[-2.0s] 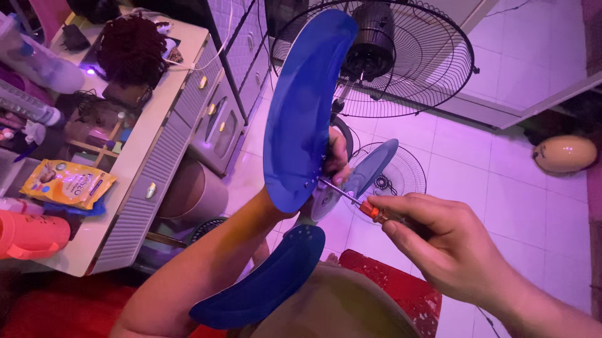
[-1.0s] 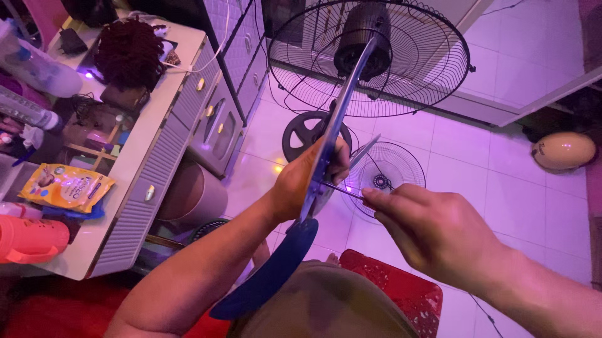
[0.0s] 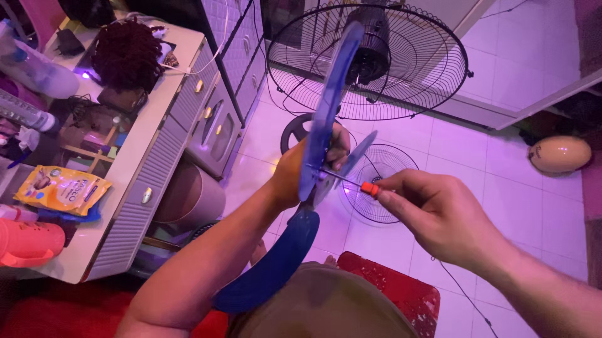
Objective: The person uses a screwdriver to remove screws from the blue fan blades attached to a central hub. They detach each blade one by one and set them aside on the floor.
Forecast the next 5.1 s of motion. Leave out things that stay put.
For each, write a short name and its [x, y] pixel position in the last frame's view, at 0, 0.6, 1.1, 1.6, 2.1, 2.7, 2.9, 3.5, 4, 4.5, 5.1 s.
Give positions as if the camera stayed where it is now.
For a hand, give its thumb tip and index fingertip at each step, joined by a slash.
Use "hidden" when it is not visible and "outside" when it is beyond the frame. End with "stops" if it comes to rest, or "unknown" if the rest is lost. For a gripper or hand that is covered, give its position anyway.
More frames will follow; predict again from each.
orange and clear screwdriver: [371, 190] [372, 189] [364, 185] [363, 186] [361, 181] [364, 173] [365, 178] [365, 182] [368, 185] [368, 181] [371, 180]
left hand: [328, 148]/[343, 150] [332, 158]/[344, 153] [327, 151]/[340, 148] [322, 150]/[334, 143] [321, 143]/[336, 138] [321, 143]/[329, 143] [321, 138]/[331, 139] [326, 149]/[336, 142] [325, 141]/[333, 142] [319, 142]/[334, 146] [326, 143]/[341, 143]
right hand: [382, 201]/[376, 201] [384, 202]/[379, 188] [381, 197]/[373, 182] [379, 201]/[373, 186] [372, 198]/[366, 178] [385, 189]/[382, 170] [378, 187]/[375, 174] [396, 203]/[379, 177] [389, 204]/[385, 184] [383, 191]/[381, 189] [398, 206]/[388, 181]

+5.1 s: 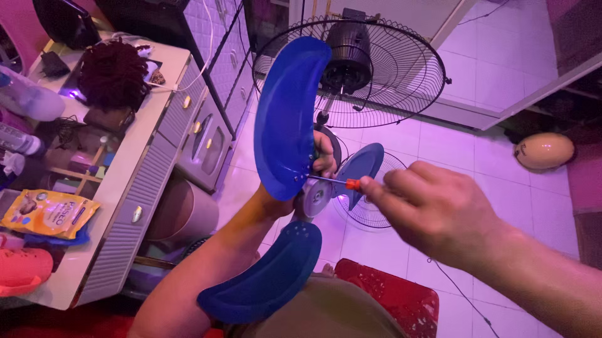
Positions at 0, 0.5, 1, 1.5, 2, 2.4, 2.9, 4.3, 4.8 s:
blue three-blade fan propeller: [315, 197] [316, 195] [319, 199] [318, 196] [317, 197] [316, 197] [318, 197] [303, 197] [301, 196]
orange and clear screwdriver: [355, 185] [355, 185] [355, 181] [355, 183] [352, 185] [353, 184] [350, 180] [339, 182] [336, 182]
left hand: [310, 152]/[325, 150] [310, 150]/[324, 148] [314, 154]/[324, 151] [309, 157]/[320, 150] [310, 158]/[319, 153] [313, 156]/[320, 152] [314, 154]/[323, 152] [301, 157]/[309, 157] [298, 156]/[306, 157]
right hand: [382, 208]/[370, 185] [371, 206]/[371, 185] [370, 197]/[368, 175] [368, 199]/[371, 186] [378, 208]/[365, 181] [377, 204]/[373, 188] [379, 202]/[362, 186] [352, 196]/[359, 176] [356, 193]/[356, 178]

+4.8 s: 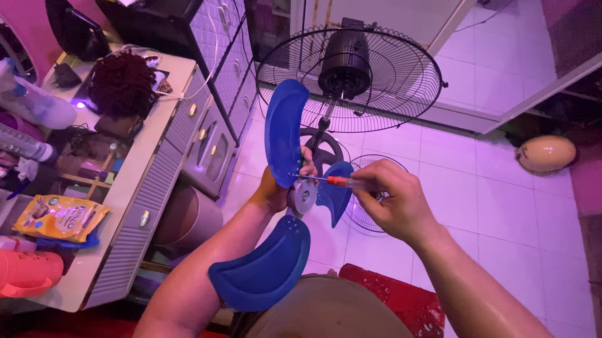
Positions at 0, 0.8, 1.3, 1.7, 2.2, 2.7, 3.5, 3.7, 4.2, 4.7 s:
blue three-blade fan propeller: [303, 196] [306, 195] [306, 195] [304, 196] [305, 199] [298, 200] [300, 202] [299, 204] [300, 210] [301, 214]
orange and clear screwdriver: [337, 181] [339, 180] [337, 182] [337, 186] [326, 174] [323, 168] [327, 175] [330, 179] [337, 182] [338, 185]
left hand: [299, 157]/[308, 159] [298, 156]/[308, 156] [297, 153]/[309, 154] [292, 154]/[305, 154] [290, 156]/[302, 160] [278, 159]/[286, 167] [231, 178]/[300, 155] [258, 180]/[299, 156] [253, 172]/[298, 156] [295, 195]/[306, 166]
right hand: [356, 192]/[356, 177] [354, 192]/[354, 177] [354, 195]/[350, 181] [354, 199]/[351, 187] [322, 188]/[323, 179] [317, 178]/[317, 182] [335, 188]/[334, 175] [337, 191]/[336, 176] [348, 192]/[344, 177] [350, 196]/[345, 181]

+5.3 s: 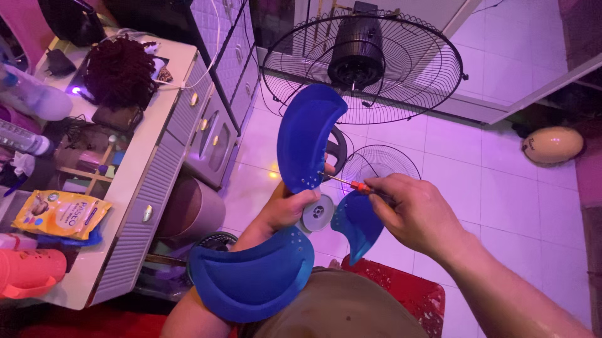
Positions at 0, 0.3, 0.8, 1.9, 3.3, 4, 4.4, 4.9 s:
orange and clear screwdriver: [360, 187] [360, 183] [353, 186] [362, 185] [356, 184] [354, 191] [352, 194] [345, 187]
left hand: [315, 195]/[328, 167] [319, 196]/[332, 169] [319, 198]/[331, 169] [326, 198]/[336, 176] [324, 196]/[336, 176] [327, 198]/[337, 182] [318, 203]/[329, 176] [314, 193]/[322, 184]
right hand: [373, 199]/[366, 184] [369, 191]/[368, 178] [366, 203]/[360, 189] [374, 198]/[368, 177] [361, 195]/[363, 186] [372, 213]/[357, 193] [368, 205]/[361, 192] [355, 188]/[356, 191]

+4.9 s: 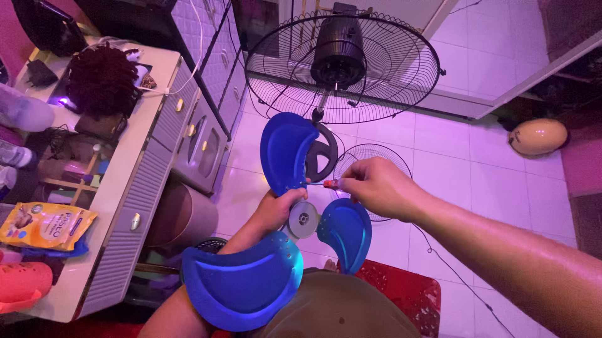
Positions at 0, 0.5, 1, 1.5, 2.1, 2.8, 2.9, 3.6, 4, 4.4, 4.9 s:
blue three-blade fan propeller: [302, 220] [305, 223] [306, 219] [307, 217] [314, 217] [312, 215] [313, 216] [317, 214] stops
orange and clear screwdriver: [331, 184] [338, 187] [342, 184] [350, 187] [355, 187] [356, 183] stops
left hand: [302, 192]/[310, 183] [309, 193]/[315, 181] [311, 192]/[318, 177] [313, 189]/[321, 174] [319, 189]/[325, 173] [316, 187]/[324, 172] [319, 189]/[327, 173] stops
right hand: [340, 184]/[343, 188] [345, 196]/[358, 192] [350, 189]/[353, 183] [356, 199]/[365, 197] [371, 202]/[365, 186] [366, 195]/[364, 185] [372, 199]/[368, 183] [376, 201]/[375, 188] [379, 200]/[372, 176] [373, 198]/[377, 191] [373, 199]/[372, 180]

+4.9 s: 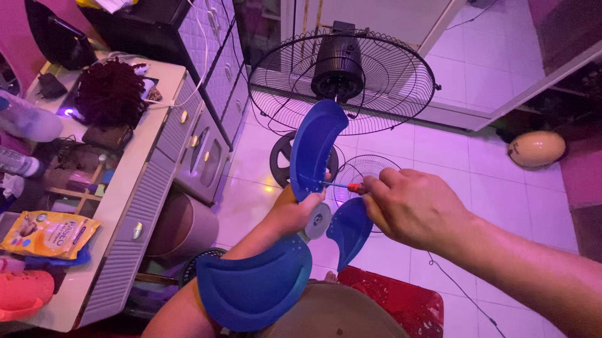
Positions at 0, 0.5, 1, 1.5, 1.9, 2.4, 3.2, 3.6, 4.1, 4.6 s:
blue three-blade fan propeller: [317, 221] [316, 221] [314, 218] [316, 221] [319, 219] [320, 215] [318, 211] [319, 211] [320, 213] [297, 184]
orange and clear screwdriver: [356, 188] [351, 184] [351, 183] [351, 185] [354, 183] [356, 178] [352, 166] [331, 161] [320, 166] [518, 107]
left hand: [320, 193]/[326, 178] [320, 190]/[326, 174] [318, 190]/[322, 173] [320, 193]/[326, 176] [323, 190]/[330, 173] [321, 187]/[329, 171] [317, 182]/[325, 169] [319, 183]/[327, 172] [316, 189]/[324, 180] [285, 161]/[304, 148]
right hand: [370, 205]/[368, 187] [369, 196]/[361, 179] [362, 192]/[377, 190] [372, 199]/[368, 188] [376, 202]/[374, 189] [380, 199]/[371, 181] [355, 179]/[357, 168] [319, 171]/[330, 171] [320, 178]/[329, 177] [490, 103]/[494, 105]

